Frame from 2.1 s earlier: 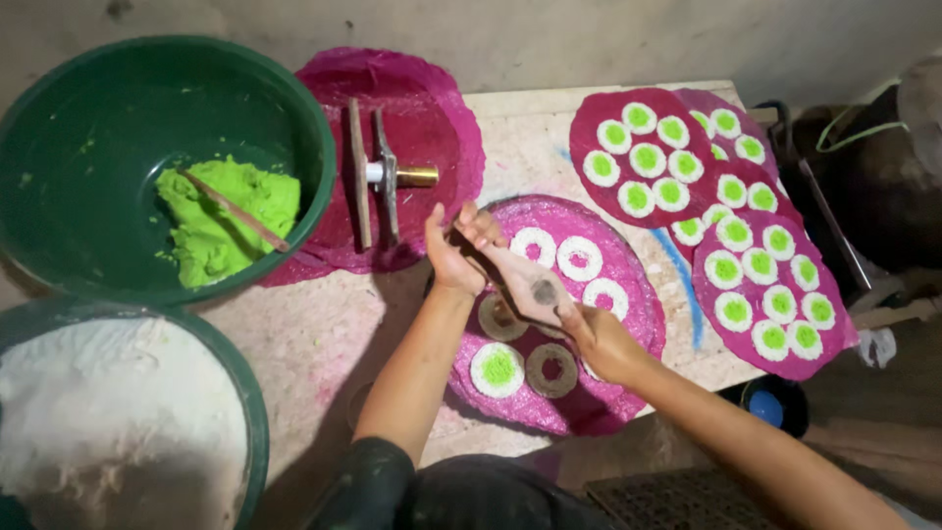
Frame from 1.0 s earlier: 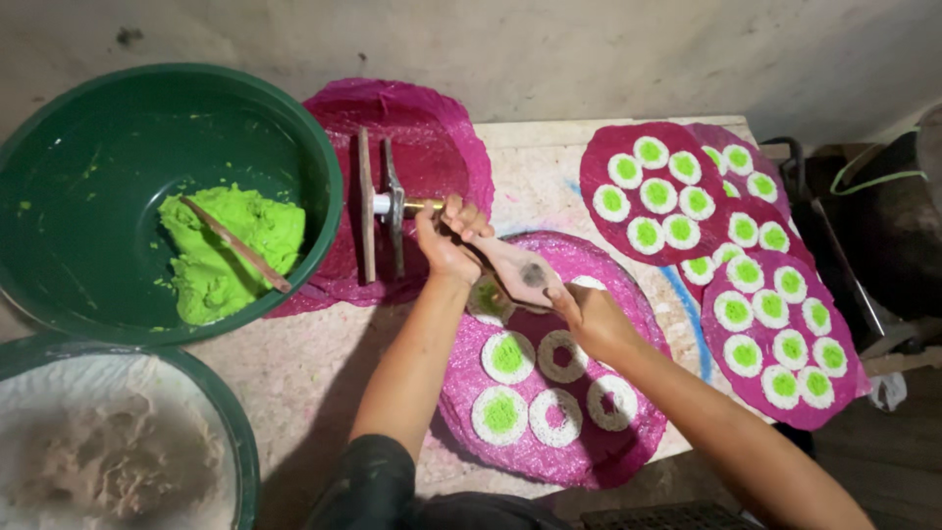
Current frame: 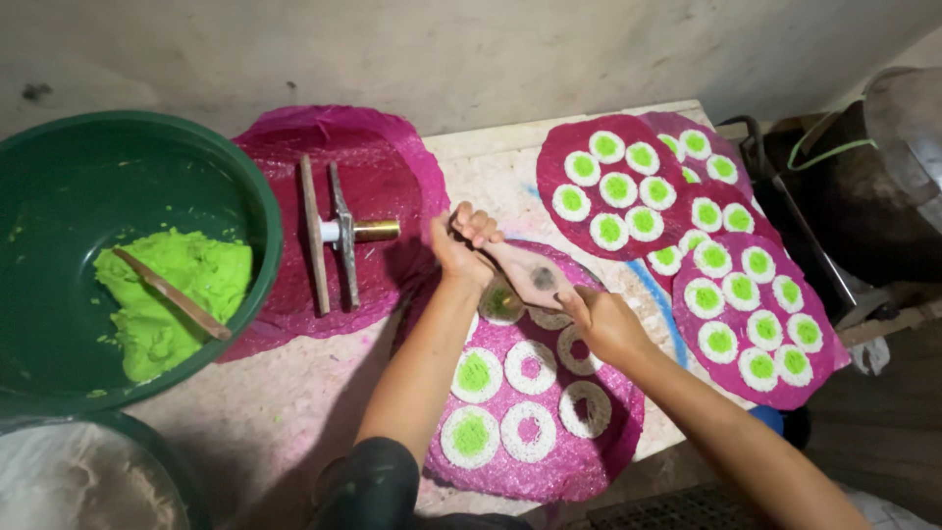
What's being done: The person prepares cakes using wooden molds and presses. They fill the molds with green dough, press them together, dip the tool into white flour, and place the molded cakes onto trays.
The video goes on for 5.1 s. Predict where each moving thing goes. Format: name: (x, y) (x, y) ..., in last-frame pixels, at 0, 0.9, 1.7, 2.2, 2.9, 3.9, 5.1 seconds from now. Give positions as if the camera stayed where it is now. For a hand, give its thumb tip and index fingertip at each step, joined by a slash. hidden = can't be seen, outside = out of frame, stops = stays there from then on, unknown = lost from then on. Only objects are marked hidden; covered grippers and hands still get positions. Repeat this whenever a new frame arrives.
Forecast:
brown wooden press with brass nozzle: (530, 277) (555, 337) (619, 310) (631, 365) outside outside (56, 289)
wooden spatula: (171, 293) (171, 293) (171, 293) (171, 293) (171, 293) (160, 260) (142, 286)
thin plastic ring mold: (500, 302) hidden (542, 361) (349, 467) stops
left hand: (444, 207)/(457, 224) (478, 257)/(486, 276) (531, 337)/(537, 318) (574, 409)/(590, 360) outside outside (103, 322)/(49, 279)
right hand: (556, 295)/(566, 297) (593, 360)/(596, 364) (652, 351)/(638, 368) (659, 425)/(647, 406) outside (197, 269)/(201, 266) (185, 279)/(200, 300)

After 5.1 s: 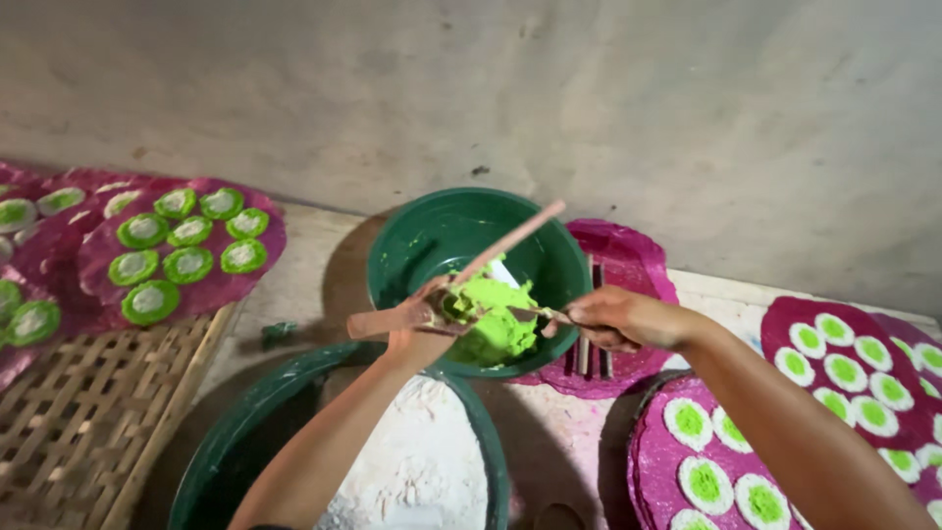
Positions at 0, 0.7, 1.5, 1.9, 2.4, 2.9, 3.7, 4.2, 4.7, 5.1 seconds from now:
brown wooden press with brass nozzle: (456, 290) (464, 295) (446, 278) (437, 261) (444, 269) (461, 277) (473, 294) (449, 259) (434, 235) (618, 355)
wooden spatula: (542, 311) (519, 298) (519, 287) (495, 312) (548, 271) (531, 306) (499, 314) (479, 320) (486, 329) (454, 301)
left hand: (472, 322)/(453, 282) (469, 320)/(459, 288) (461, 293)/(450, 274) (452, 282)/(439, 251) (435, 299)/(442, 280) (464, 311)/(462, 266) (484, 318)/(485, 275) (466, 289)/(453, 242) (441, 266)/(415, 223) (550, 403)/(580, 383)
right hand: (574, 318)/(557, 335) (569, 306)/(561, 299) (547, 312)/(547, 298) (516, 342)/(505, 320) (562, 300)/(548, 275) (554, 308)/(558, 324) (518, 323)/(519, 321) (504, 341)/(495, 318) (503, 347)/(492, 339) (708, 337)/(682, 266)

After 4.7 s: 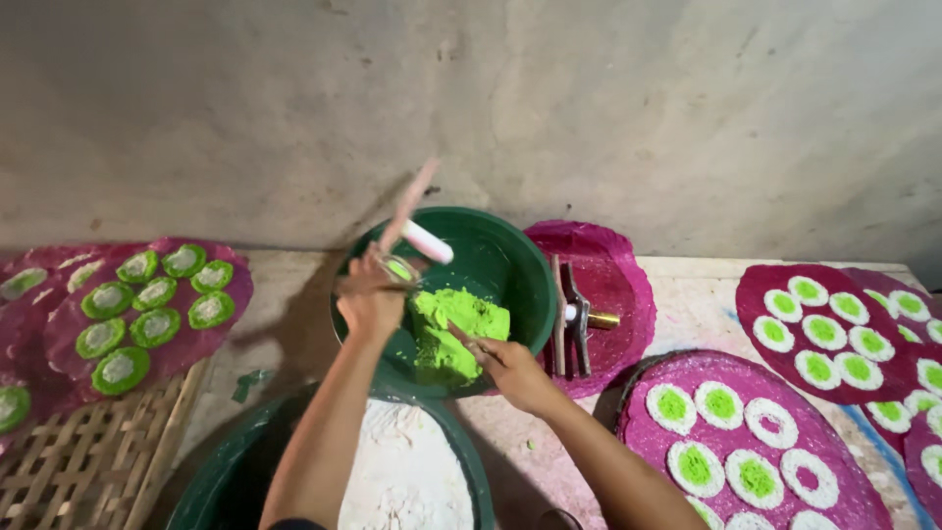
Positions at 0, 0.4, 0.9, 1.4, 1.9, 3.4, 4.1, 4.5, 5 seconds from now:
brown wooden press with brass nozzle: (395, 258) (572, 342) outside outside outside outside (877, 480) (876, 455) (823, 427)
wooden spatula: (465, 340) (434, 317) stops
left hand: (406, 287)/(374, 248) (521, 404)/(549, 379) outside outside/(919, 492) (730, 427)/(748, 442) (847, 413)/(867, 431) (814, 374)/(827, 390) (827, 347)/(843, 359) (767, 328)/(777, 345)
right hand: (476, 356)/(466, 350) (648, 315)/(619, 250) outside outside outside outside outside (938, 501)/outside (888, 454)/(866, 469)

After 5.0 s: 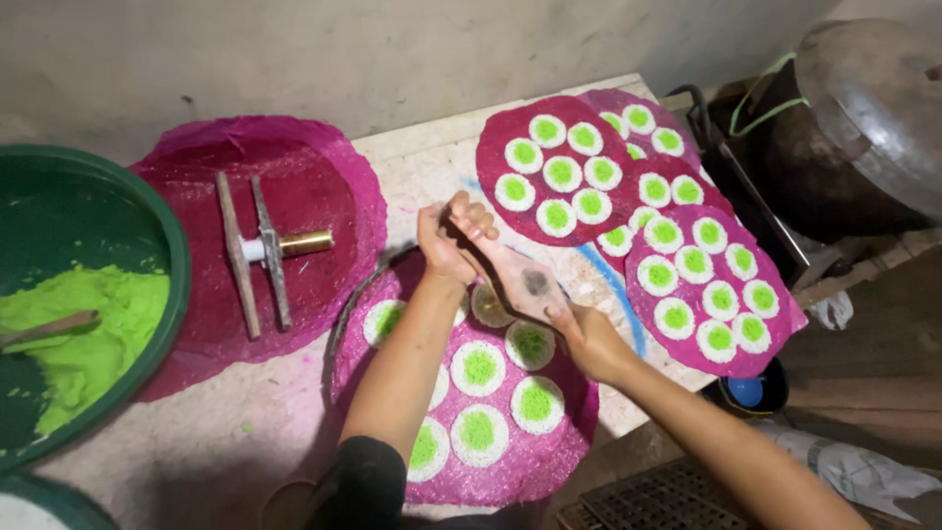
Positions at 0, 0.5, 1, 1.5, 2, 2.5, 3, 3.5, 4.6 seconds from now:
brown wooden press with brass nozzle: (523, 283) (531, 265) (587, 246) (650, 310) (357, 194) (317, 192) stops
pink mesh mat with cakes: (465, 375) (465, 375) (465, 375) (465, 375) (465, 375) (465, 375) (465, 375) (467, 355) (650, 287)
left hand: (442, 203)/(456, 219) (459, 217)/(490, 234) (482, 289)/(491, 268) (460, 296)/(479, 276) (310, 426)/(313, 395) (270, 471)/(279, 438) (365, 401)/(358, 369) (377, 393)/(366, 354) (582, 251)/(598, 225)
right hand: (554, 302)/(555, 313) (562, 294)/(558, 320) (613, 292)/(587, 315) (663, 378)/(613, 369) (382, 269)/(397, 246) (368, 222)/(373, 201) (563, 308)/(569, 297) (555, 300)/(560, 297) (765, 289)/(764, 287)

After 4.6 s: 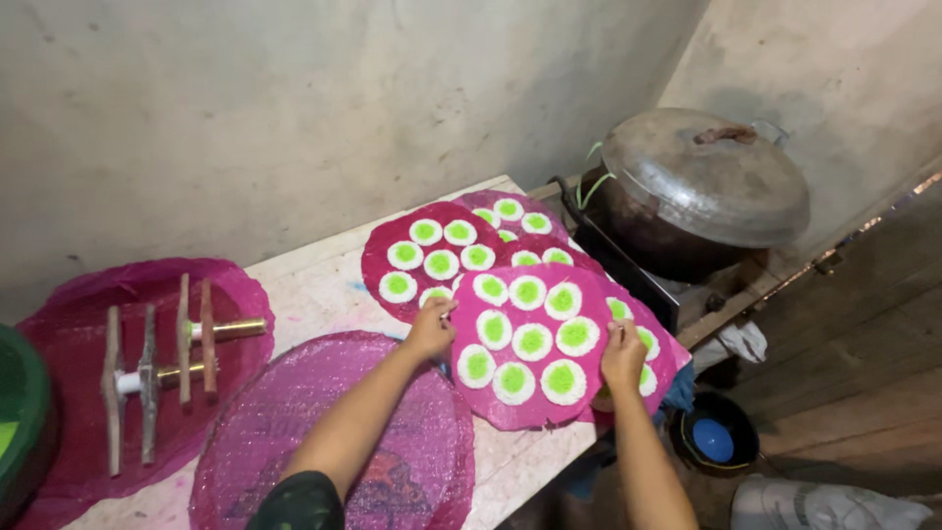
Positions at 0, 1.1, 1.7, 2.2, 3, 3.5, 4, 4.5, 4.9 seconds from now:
wooden press with grey handle: (134, 383) (134, 383) (134, 383) (134, 383) (127, 378) (228, 486) (158, 491) (189, 477) (180, 493)
thin plastic ring mold: outside outside outside outside outside (197, 523) stops
pink mesh mat with cakes: (530, 344) (520, 324) stops
round tray lined with pink mesh: (336, 442) (315, 454) (327, 479) (278, 490) stops
left hand: (450, 325)/(460, 298) (203, 510)/(184, 480) outside outside outside (2, 501)/(117, 440) (3, 491)/(39, 487) (67, 463)/(90, 469) (55, 477)/(81, 482)
right hand: (611, 322)/(613, 321) (414, 470)/(403, 463) (433, 483)/(437, 456) (144, 478)/(154, 432) (157, 415)/(147, 419) (262, 497)/outside (176, 494)/(244, 510) (193, 483)/(249, 482) (188, 497)/(243, 507)

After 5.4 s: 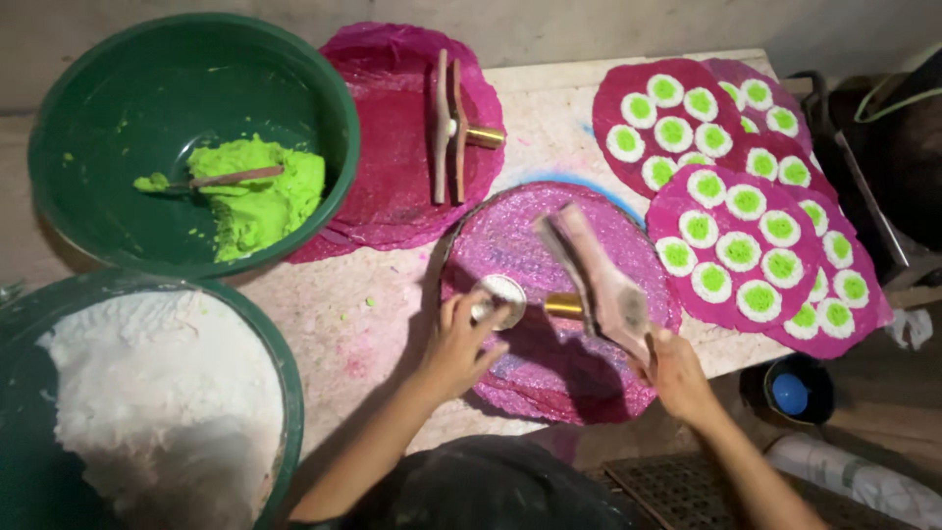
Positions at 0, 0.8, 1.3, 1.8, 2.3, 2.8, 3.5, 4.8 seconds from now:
wooden press with grey handle: (606, 299) (681, 317) (677, 319) (676, 320) (671, 311) (687, 307) outside (390, 277)
thin plastic ring mold: (497, 302) (499, 302) (499, 303) (499, 305) (497, 301) (543, 265) (533, 289) (533, 289)
left hand: (502, 348)/(502, 311) (501, 359)/(514, 333) (502, 355)/(515, 326) (502, 346)/(509, 316) (502, 331)/(485, 253) (564, 304)/(559, 200) outside (419, 309)/(414, 279)
right hand: (663, 329)/(635, 363) (707, 369)/(658, 364) (703, 372)/(652, 382) (700, 374)/(651, 379) (694, 364)/(646, 360) (686, 350)/(654, 370) outside (518, 345)/(544, 330)

